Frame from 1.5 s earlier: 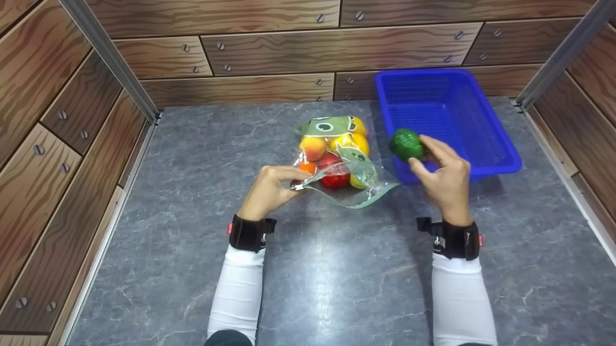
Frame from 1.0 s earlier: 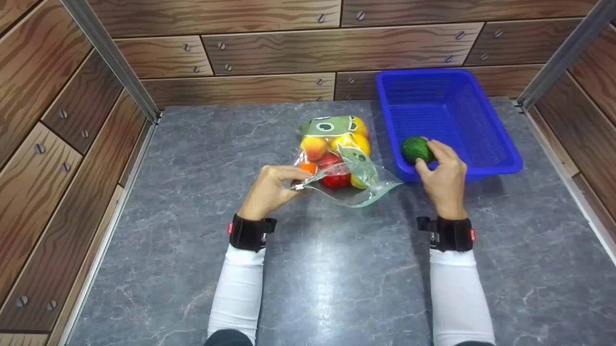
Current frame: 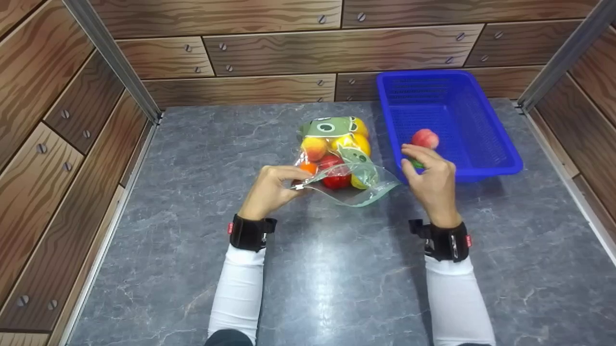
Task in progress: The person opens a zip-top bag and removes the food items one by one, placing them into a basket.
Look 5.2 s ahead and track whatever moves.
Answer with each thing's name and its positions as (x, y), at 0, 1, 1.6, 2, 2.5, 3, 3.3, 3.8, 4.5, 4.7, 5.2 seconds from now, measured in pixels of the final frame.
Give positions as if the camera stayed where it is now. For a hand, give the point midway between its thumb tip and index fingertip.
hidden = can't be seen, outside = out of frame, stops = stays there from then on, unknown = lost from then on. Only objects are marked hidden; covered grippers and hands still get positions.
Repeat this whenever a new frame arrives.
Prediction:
orange carrot: (307, 169) (307, 169) (307, 169) (312, 169) (312, 168) (314, 168) (328, 175) (351, 174) (372, 168) (373, 167) (401, 162)
left hand: (320, 189) (321, 189) (334, 193) (335, 194) (335, 194) (331, 194) (325, 189) (318, 185) (319, 185) (324, 185) (325, 186)
right hand: (409, 160) (353, 194) (334, 191) (326, 191) (328, 187) (325, 190) (336, 187) (364, 178) (386, 169) (387, 168) (420, 162)

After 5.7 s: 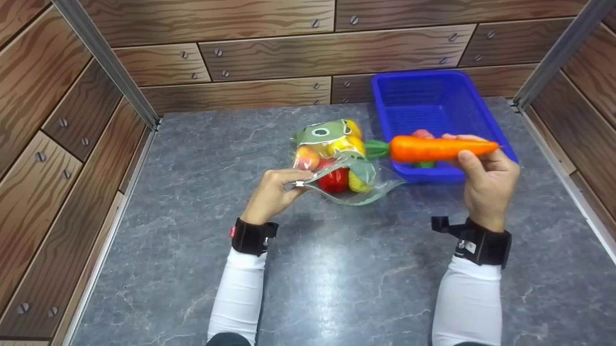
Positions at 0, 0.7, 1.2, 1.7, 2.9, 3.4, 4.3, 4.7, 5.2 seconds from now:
orange carrot: (433, 149) (417, 140) (408, 150) (407, 144) stops
right hand: (462, 149) (426, 149) (420, 160) (412, 167) (352, 195) (356, 197) (366, 191) stops

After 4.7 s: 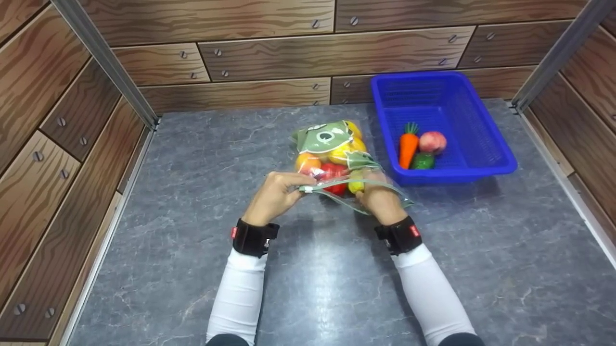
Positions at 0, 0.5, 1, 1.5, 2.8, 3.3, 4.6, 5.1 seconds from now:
clear zip-top bag with green print: (337, 162) (336, 163) (335, 163) (337, 162) (331, 168) (330, 167) (329, 168) (323, 164)
pale yellow lemon: (357, 183) (355, 187) (360, 184) (409, 158) stops
red bell pepper: (334, 179) (334, 179) (334, 179) (334, 179) (334, 179) (334, 179) (324, 193) (330, 181)
left hand: (321, 192) (316, 188) (314, 187) (308, 179) (310, 179) (309, 177) (316, 181) (316, 180)
right hand: (367, 191) (364, 194) (370, 188) (423, 165) (432, 156) (385, 183) (331, 197) (337, 184)

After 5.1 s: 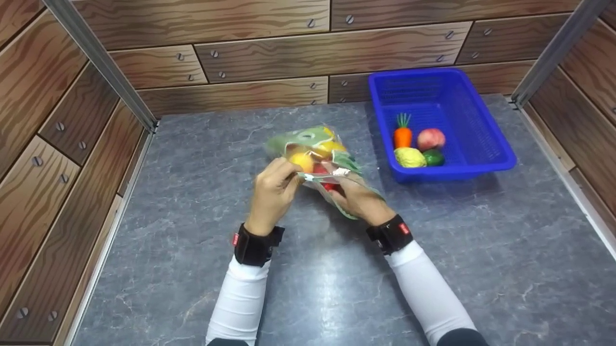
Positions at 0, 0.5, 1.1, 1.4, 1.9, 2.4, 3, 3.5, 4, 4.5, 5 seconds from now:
red bell pepper: (326, 180) (328, 185) (330, 187) (337, 186) (346, 182) (350, 182) (357, 180) (364, 176) (382, 164) (413, 145) (440, 135)
left hand: (313, 180) (306, 176) (297, 173) (292, 170) (291, 169) (292, 170) stops
right hand: (335, 183) (338, 192) (337, 191) (346, 187) (356, 184) (361, 184) (370, 180) (380, 177) (399, 167) (429, 149) (453, 140)

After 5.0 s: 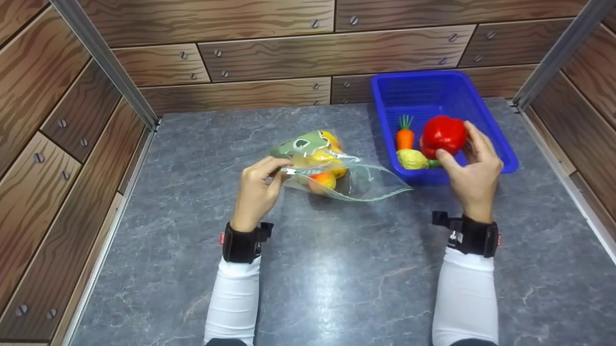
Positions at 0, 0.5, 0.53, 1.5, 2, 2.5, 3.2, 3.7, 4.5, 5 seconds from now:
red bell pepper: (444, 137) (461, 146) (461, 147) (458, 141) (449, 133) stops
orange-red peach: (322, 182) (322, 182) (322, 182) (322, 182) (322, 182) (322, 182) (320, 186) (319, 190) (333, 190) (336, 192)
left hand: (299, 172) (299, 172) (299, 172) (300, 173) (300, 173) (302, 173) (311, 177) (315, 181) (313, 181) (309, 179)
right hand: (456, 142) (471, 148) (471, 149) (469, 156) (433, 145) (371, 187) (331, 193) (324, 194) (339, 195) (336, 195)

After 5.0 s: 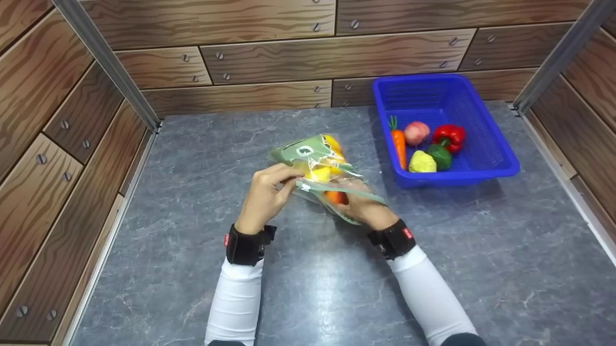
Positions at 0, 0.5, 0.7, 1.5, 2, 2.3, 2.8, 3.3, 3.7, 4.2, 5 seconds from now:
clear zip-top bag with green print: (323, 172) (325, 171) (326, 171) (329, 169) (332, 171) stops
orange-red peach: (337, 194) (341, 187) (343, 185) (364, 176) (378, 172) (398, 163) (445, 146) (468, 147) (474, 154) (464, 162) (464, 162)
left hand: (310, 182) (302, 177) stops
right hand: (337, 197) (344, 193) (347, 191) (374, 182) (390, 178) (411, 170) (455, 154) (474, 151) (481, 157) (487, 160) (453, 145)

